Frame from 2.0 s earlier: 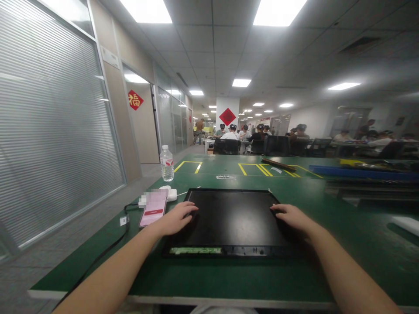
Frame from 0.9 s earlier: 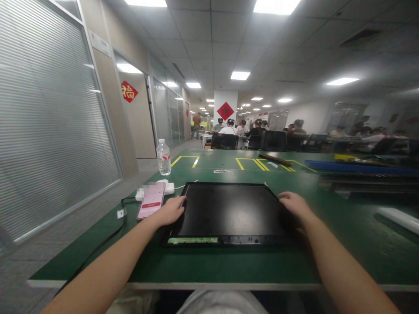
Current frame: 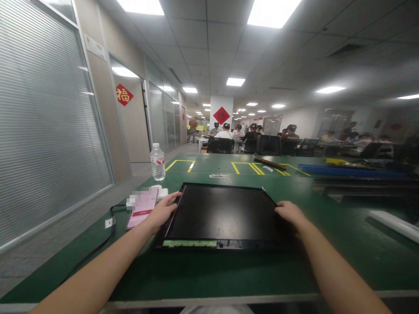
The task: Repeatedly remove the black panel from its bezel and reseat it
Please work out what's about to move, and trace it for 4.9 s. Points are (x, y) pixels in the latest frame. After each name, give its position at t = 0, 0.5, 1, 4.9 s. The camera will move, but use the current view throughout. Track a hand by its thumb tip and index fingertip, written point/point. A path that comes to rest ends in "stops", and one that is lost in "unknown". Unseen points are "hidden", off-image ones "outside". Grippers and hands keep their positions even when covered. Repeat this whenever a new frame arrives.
left hand: (179, 206)/(184, 195) (185, 208)/(180, 198) (187, 207)/(186, 196) (187, 220)/(193, 216)

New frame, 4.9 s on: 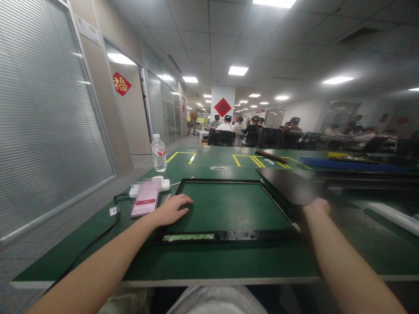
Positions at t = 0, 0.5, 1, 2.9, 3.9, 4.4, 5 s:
black flat panel: hidden (287, 183) (287, 183) (281, 177) (236, 182) (219, 182) (215, 185)
left hand: (189, 209)/(194, 205) (189, 211)/(195, 206) (189, 211)/(195, 207) (188, 211)/(195, 206) (179, 185)/(185, 181) (169, 181)/(172, 173) (168, 182)/(170, 173)

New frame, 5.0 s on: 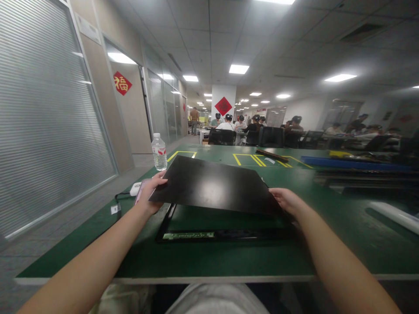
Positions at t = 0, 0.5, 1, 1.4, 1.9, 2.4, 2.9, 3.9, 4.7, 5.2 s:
black flat panel: (215, 184) (216, 188) (218, 190) (218, 191) (219, 192) (220, 193) (221, 194) (223, 197) stops
left hand: (168, 181)/(170, 172) (171, 184)/(170, 177) (176, 186)/(173, 178) (177, 186)/(174, 180) (179, 189)/(176, 181) (180, 190)/(177, 183) (183, 192)/(179, 185) (185, 195)/(180, 189) (184, 196)/(182, 189) (185, 195)/(188, 184)
right hand: (268, 193)/(267, 193) (273, 193)/(270, 190) (274, 191)/(274, 190) (274, 191)/(274, 191) (278, 193)/(276, 191) (278, 192)/(276, 192) stops

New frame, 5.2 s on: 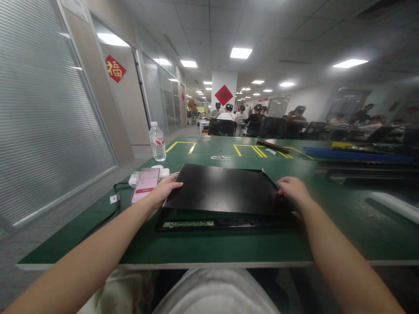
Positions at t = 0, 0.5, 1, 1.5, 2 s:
left hand: (185, 185)/(188, 174) (185, 186)/(188, 175) (187, 187)/(189, 177) (186, 184)/(188, 174) (185, 190)/(183, 184)

